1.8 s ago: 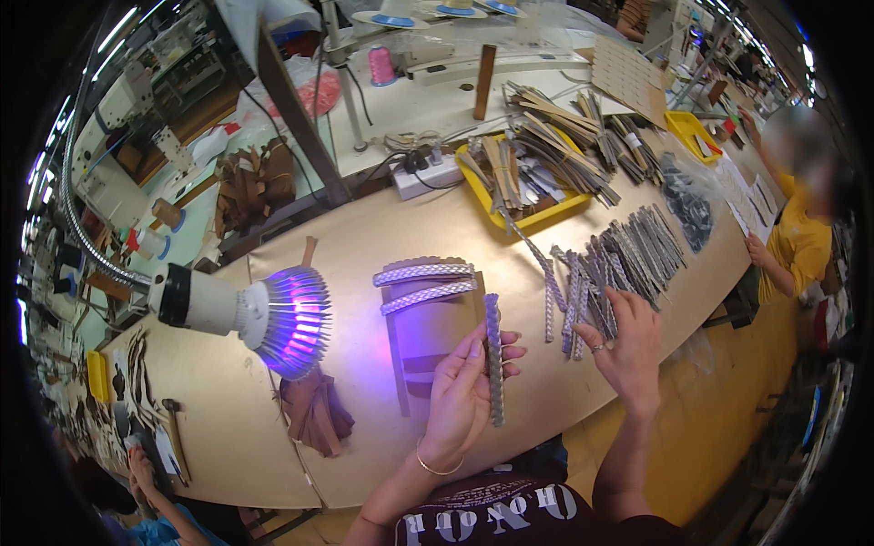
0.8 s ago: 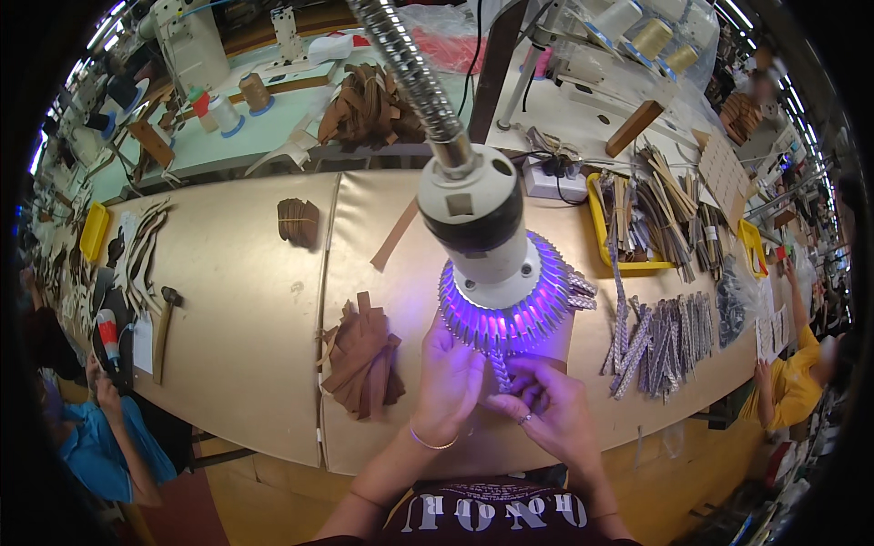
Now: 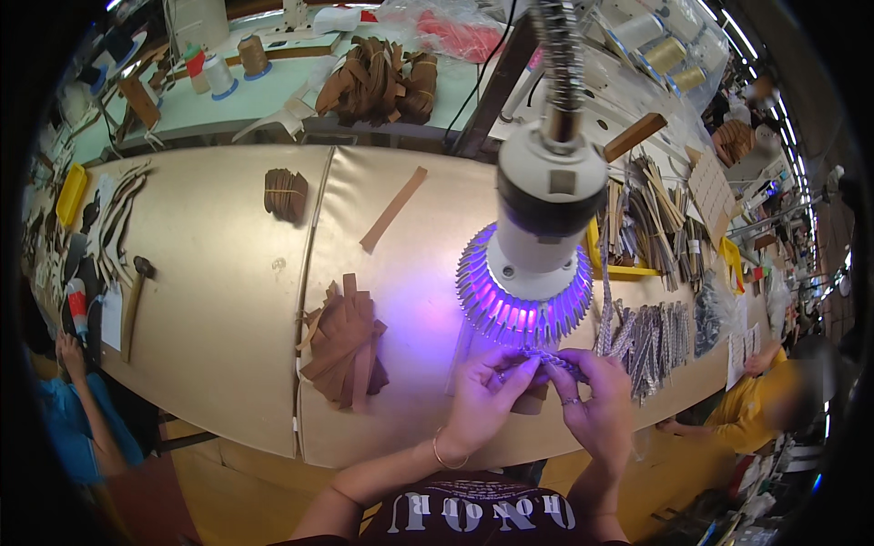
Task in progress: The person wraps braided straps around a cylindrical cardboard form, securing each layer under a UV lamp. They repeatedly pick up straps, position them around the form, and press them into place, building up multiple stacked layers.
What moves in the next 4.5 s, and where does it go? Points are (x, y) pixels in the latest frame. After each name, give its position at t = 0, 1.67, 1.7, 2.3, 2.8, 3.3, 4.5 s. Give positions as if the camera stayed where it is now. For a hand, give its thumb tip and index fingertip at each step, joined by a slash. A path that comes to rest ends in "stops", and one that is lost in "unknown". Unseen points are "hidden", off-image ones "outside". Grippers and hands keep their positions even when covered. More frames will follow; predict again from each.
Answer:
silver braided strap: (544, 358) (521, 359) (521, 359) (533, 361) (520, 361) (530, 348) (533, 352)
left hand: (527, 364)/(538, 352) (512, 394)/(505, 360) (512, 393)/(504, 357) (503, 385)/(495, 352) (482, 382)/(480, 351) (509, 395)/(508, 353) (527, 413)/(522, 359)
right hand: (562, 364)/(570, 354) (554, 362)/(566, 360) (552, 362)/(565, 359) (560, 364)/(577, 370) (536, 366)/(545, 374) (538, 349)/(544, 360) (557, 364)/(556, 375)

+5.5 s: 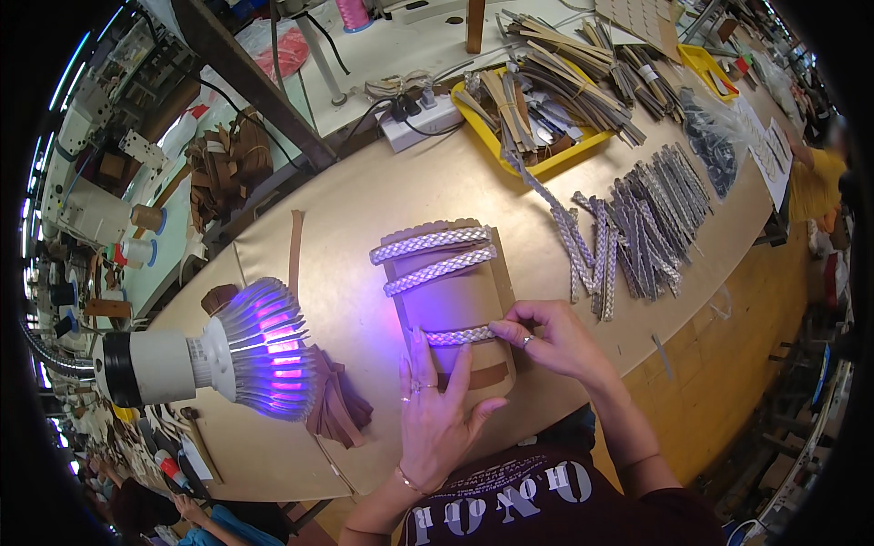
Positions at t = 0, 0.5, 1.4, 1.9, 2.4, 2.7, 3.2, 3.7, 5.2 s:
silver braided strap: (462, 336) (458, 330) (434, 260) stops
silver braided strap: hidden hidden hidden hidden hidden hidden (554, 214) (533, 215) (533, 292)
brown leather strip: (478, 378) (478, 378) (478, 378) (467, 374) (452, 326) (458, 325) (452, 322) (455, 335) (455, 335)
left hand: (504, 401)/(465, 343) (517, 397)/(463, 335) (456, 327)/(408, 274) (420, 369)/(412, 339) (420, 344)/(418, 343) (407, 337)/(408, 339) (412, 337)/(404, 326) (398, 366)/(371, 343) (517, 284)/(513, 255)
right hand: (493, 328)/(503, 331) (489, 321)/(500, 330) (482, 247)/(498, 250) (493, 374)/(510, 353) (476, 323)/(489, 306) (501, 307)/(509, 293) (558, 208)/(567, 197) (536, 223)/(546, 208) (563, 258)/(561, 260)

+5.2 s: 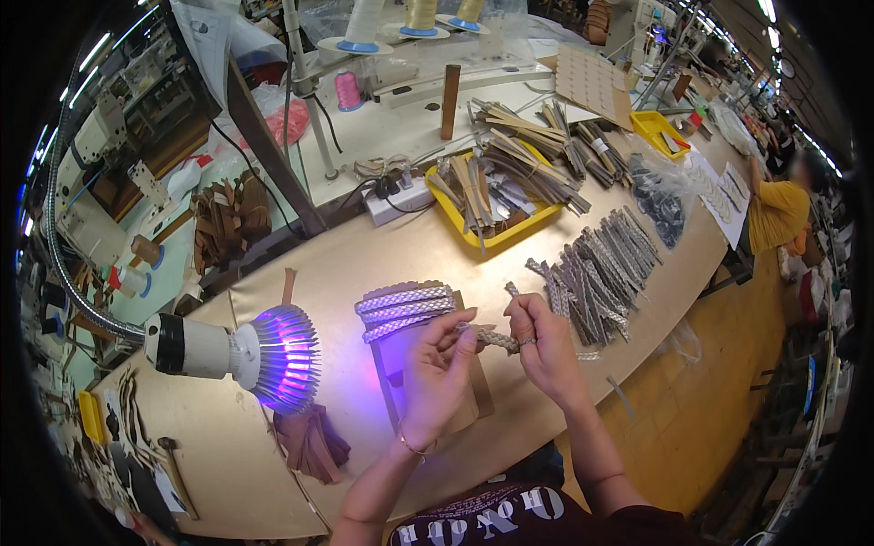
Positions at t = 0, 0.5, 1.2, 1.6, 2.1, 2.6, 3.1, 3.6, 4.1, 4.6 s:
silver braided strap: (489, 337) (406, 366) (427, 351) (430, 359) (433, 369) (438, 364) (437, 364) (434, 365) (439, 374) (435, 368)
silver braided strap: (563, 356) (515, 335) hidden hidden hidden hidden hidden hidden hidden (555, 335)
left hand: (474, 330)/(472, 308) (329, 372)/(326, 352) (384, 374)/(384, 354) (410, 404)/(385, 383) (450, 409)/(424, 385) (446, 409)/(423, 383) (446, 408)/(422, 383) (449, 407)/(413, 379) (447, 411)/(412, 379) (454, 418)/(424, 383)
right hand: (513, 310)/(513, 312) (513, 302)/(517, 297) (459, 320)/(468, 302) (451, 344)/(457, 340) (449, 357)/(450, 336) (463, 344)/(466, 332) (461, 343)/(463, 333) (448, 352)/(449, 333) (451, 363)/(463, 341) (446, 363)/(471, 356)

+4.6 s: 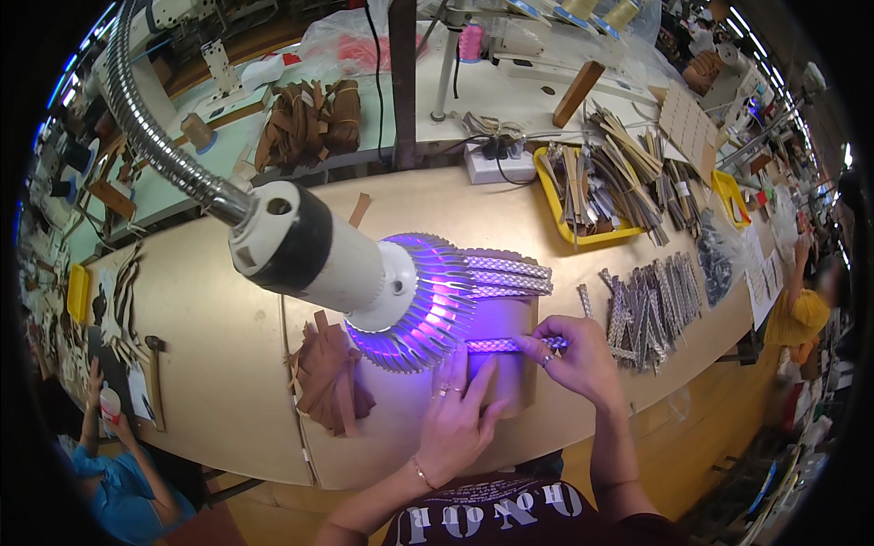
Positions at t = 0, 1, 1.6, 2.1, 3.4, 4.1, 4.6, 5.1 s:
silver braided strap: (503, 345) (517, 343) (514, 343) (511, 344) (505, 286) stops
bunch of brown leather strips: hidden hidden hidden hidden hidden (321, 366) (268, 404) (463, 416)
left hand: (504, 401)/(488, 357) (494, 398)/(478, 354) (487, 401)/(474, 357) (480, 398)/(468, 358) (481, 374)/(472, 329) (341, 365)/(319, 353) (229, 392)/(244, 369) (434, 380)/(468, 371)
right hand: (518, 344)/(537, 344) (539, 344)/(555, 356) (525, 341)/(531, 352) (517, 336)/(519, 349) (539, 287)/(555, 306) (558, 340)/(572, 356) (547, 350)/(562, 360) (486, 400)/(492, 373)

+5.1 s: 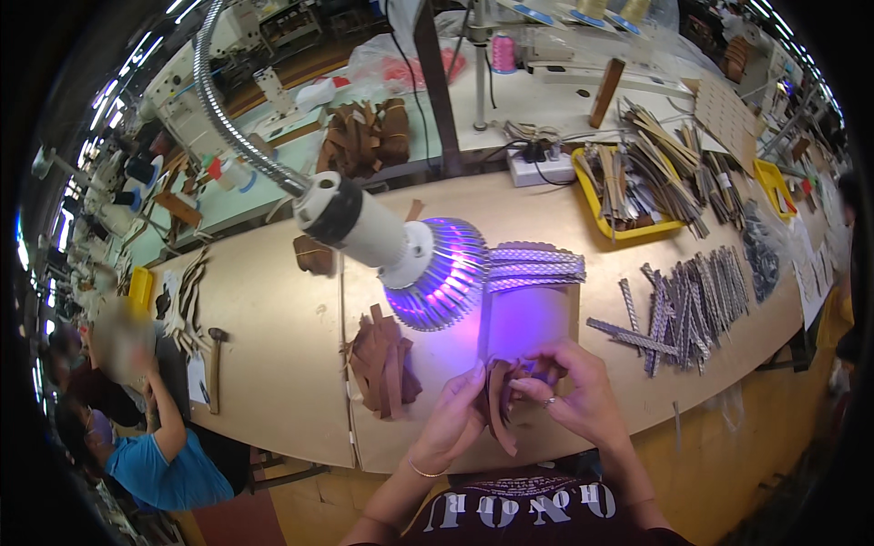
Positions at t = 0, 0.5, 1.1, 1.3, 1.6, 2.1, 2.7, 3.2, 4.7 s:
brown leather strip: hidden hidden (525, 353) (533, 326) (541, 316) stops
brown leather strip: hidden hidden hidden hidden hidden hidden (525, 371) (536, 340) (532, 342)
bunch of brown leather strips: (497, 399) (480, 391) (479, 388) (470, 369) (480, 361) (475, 384) (487, 379) (478, 364) (466, 376)
left hand: (473, 364)/(507, 358) (479, 352)/(503, 358) (501, 362)/(503, 351) (489, 332)/(485, 322) (499, 314)/(492, 306) (465, 336)/(490, 331) (514, 363)/(516, 349) (501, 328)/(499, 320) (497, 367)/(505, 356)
right hand: (519, 382)/(526, 356) (536, 351)/(543, 345) (548, 342)/(544, 343) (576, 319)/(573, 325) (581, 315)/(579, 322) (567, 338)/(571, 336) (539, 366)/(537, 370) (569, 336)/(572, 345) (574, 364)/(571, 371)

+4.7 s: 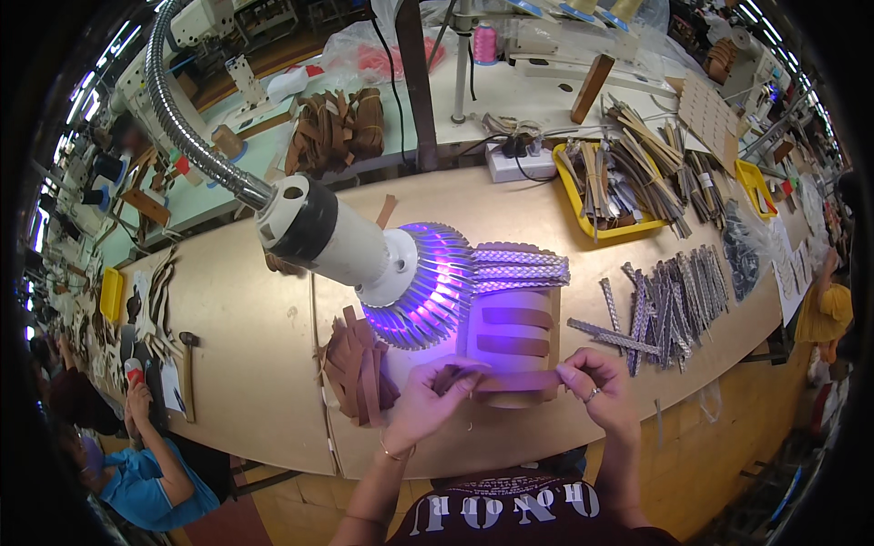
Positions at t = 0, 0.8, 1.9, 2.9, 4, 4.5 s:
brown leather strip: hidden hidden (509, 408) (510, 386) (499, 393) (499, 393)
bunch of brown leather strips: (447, 382) (443, 377) (444, 393) (445, 420) (438, 419) (404, 379)
left hand: (478, 373)/(486, 360) (455, 363)/(463, 354) (478, 397)/(459, 398) (461, 373)/(446, 382) (435, 379)/(434, 389) (425, 377)/(406, 353)
right hand: (558, 368)/(554, 375) (565, 358)/(567, 361) (548, 413)/(551, 406) (559, 402)/(563, 395) (566, 385)/(570, 374) (607, 350)/(616, 341)

